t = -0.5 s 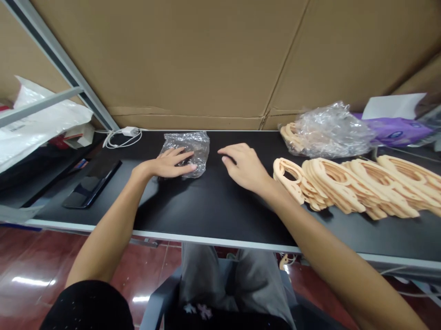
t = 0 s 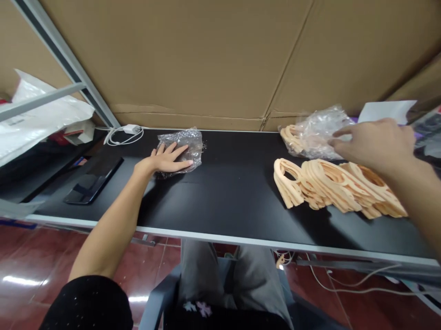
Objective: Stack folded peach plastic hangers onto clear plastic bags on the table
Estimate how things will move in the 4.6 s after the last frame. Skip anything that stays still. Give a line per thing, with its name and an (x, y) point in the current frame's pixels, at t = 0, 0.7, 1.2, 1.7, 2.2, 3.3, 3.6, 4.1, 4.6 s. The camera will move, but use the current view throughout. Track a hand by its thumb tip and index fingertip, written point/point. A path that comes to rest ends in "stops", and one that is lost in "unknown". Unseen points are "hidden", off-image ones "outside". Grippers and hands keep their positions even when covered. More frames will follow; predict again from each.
clear plastic bag: (179, 151) hidden hidden (170, 151) stops
clear plastic bag: (324, 131) (201, 155) (215, 153) (219, 146) (224, 145) (229, 155) (235, 156) (238, 149) (234, 153)
left hand: (193, 163)/(184, 146) (174, 118)/(200, 138) (188, 130)/(190, 139) (188, 131)/(186, 135) (194, 144)/(192, 138) (216, 171)/(226, 173) (215, 169)/(232, 165) (212, 165)/(226, 166) (225, 178)/(230, 172)
right hand: (332, 140)/(335, 137) (236, 164)/(227, 168) (251, 155)/(239, 160) (257, 132)/(251, 136) (246, 145)/(250, 146) (234, 167)/(233, 169) (246, 157)/(245, 164) (256, 151)/(255, 156) (251, 149)/(248, 155)

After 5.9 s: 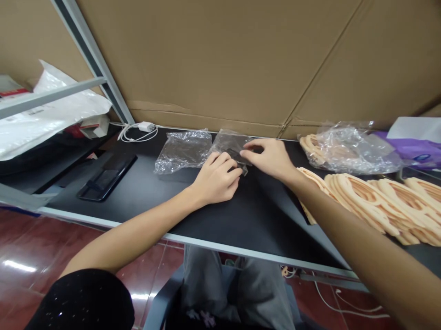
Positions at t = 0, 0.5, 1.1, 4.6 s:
clear plastic bag: hidden (348, 144) (333, 139) (283, 155)
left hand: (238, 175)/(239, 173) (246, 187)/(249, 185) (244, 185)/(248, 183) (240, 157)/(234, 147)
right hand: (243, 151)/(242, 148) (346, 155)/(361, 149) (326, 168)/(337, 157) unknown

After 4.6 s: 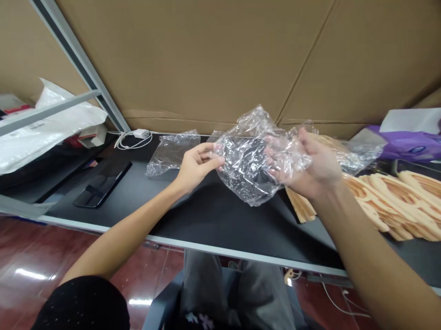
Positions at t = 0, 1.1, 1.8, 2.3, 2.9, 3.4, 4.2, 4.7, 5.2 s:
clear plastic bag: hidden (216, 149) (205, 149) (204, 149) stops
clear plastic bag: hidden hidden (323, 147) (339, 116) (231, 125) (233, 135) (233, 135) (233, 135) (228, 176)
left hand: (225, 160)/(220, 150) (224, 174)/(223, 164) (220, 168)/(215, 163) (223, 171)/(220, 163) (218, 167)/(215, 169) (217, 165)/(215, 167) (217, 165)/(220, 160) (223, 159)/(224, 154) (236, 213)/(236, 216)

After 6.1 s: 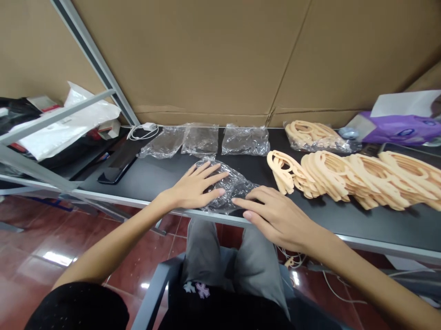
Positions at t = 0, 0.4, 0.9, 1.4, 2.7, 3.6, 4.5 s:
clear plastic bag: (224, 185) (227, 188) (229, 190) (228, 190) (228, 200) (227, 193) (212, 181)
folded peach plastic hanger: hidden hidden hidden hidden hidden (285, 166) (276, 177)
left hand: (224, 193)/(227, 174) (225, 196)/(225, 173) (226, 202)/(225, 181) (226, 210)/(225, 181) (199, 161)/(202, 155) (222, 215)/(219, 184) (227, 194)/(219, 189)
right hand: (246, 214)/(235, 205) (253, 223)/(238, 215) (248, 224)/(242, 227) (255, 209)/(241, 206) (261, 219)/(252, 199) (251, 195)/(248, 183) (280, 190)/(275, 175)

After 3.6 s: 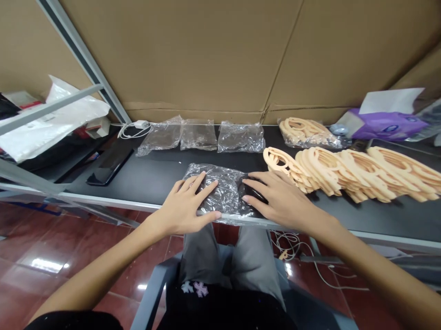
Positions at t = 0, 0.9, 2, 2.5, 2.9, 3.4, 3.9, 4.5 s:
clear plastic bag: (224, 192) (209, 179) (210, 180) (214, 191) (212, 192) (198, 181) (199, 182) (203, 189)
folded peach plastic hanger: (281, 163) (272, 174) (238, 196) (224, 188) (213, 183) (200, 175) (199, 177) (195, 182)
left hand: (220, 214)/(215, 182) (225, 193)/(216, 188) (221, 185)/(221, 191) (202, 178)/(206, 167) (202, 189)/(202, 163) (228, 204)/(224, 180) (213, 189)/(222, 196) (193, 174)/(198, 170)
right hand: (248, 193)/(245, 181) (276, 187)/(272, 172) (238, 205)/(231, 197) (237, 207)/(222, 200) (226, 200)/(206, 194) (219, 203)/(203, 193) (215, 206)/(202, 198) (210, 199)/(204, 197)

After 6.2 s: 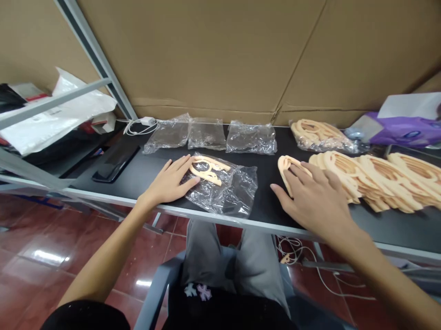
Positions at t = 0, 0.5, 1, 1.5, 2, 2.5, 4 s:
clear plastic bag: (222, 186) (221, 187) (218, 187) (213, 182) (212, 183) (218, 185) (213, 193)
folded peach plastic hanger: (292, 172) (281, 182) (272, 210) (247, 213) (246, 214) (227, 201) (200, 199)
left hand: (199, 179)/(196, 159) (199, 178)/(195, 158) (207, 179)/(202, 175) (214, 195)/(215, 200) (205, 200)/(206, 205) (216, 201)/(219, 204) (189, 180)/(188, 168)
right hand: (276, 186)/(278, 173) (282, 195)/(284, 181) (283, 225)/(274, 202) (254, 226)/(252, 214) (253, 226)/(251, 215) (232, 214)/(233, 210) (236, 209)/(216, 203)

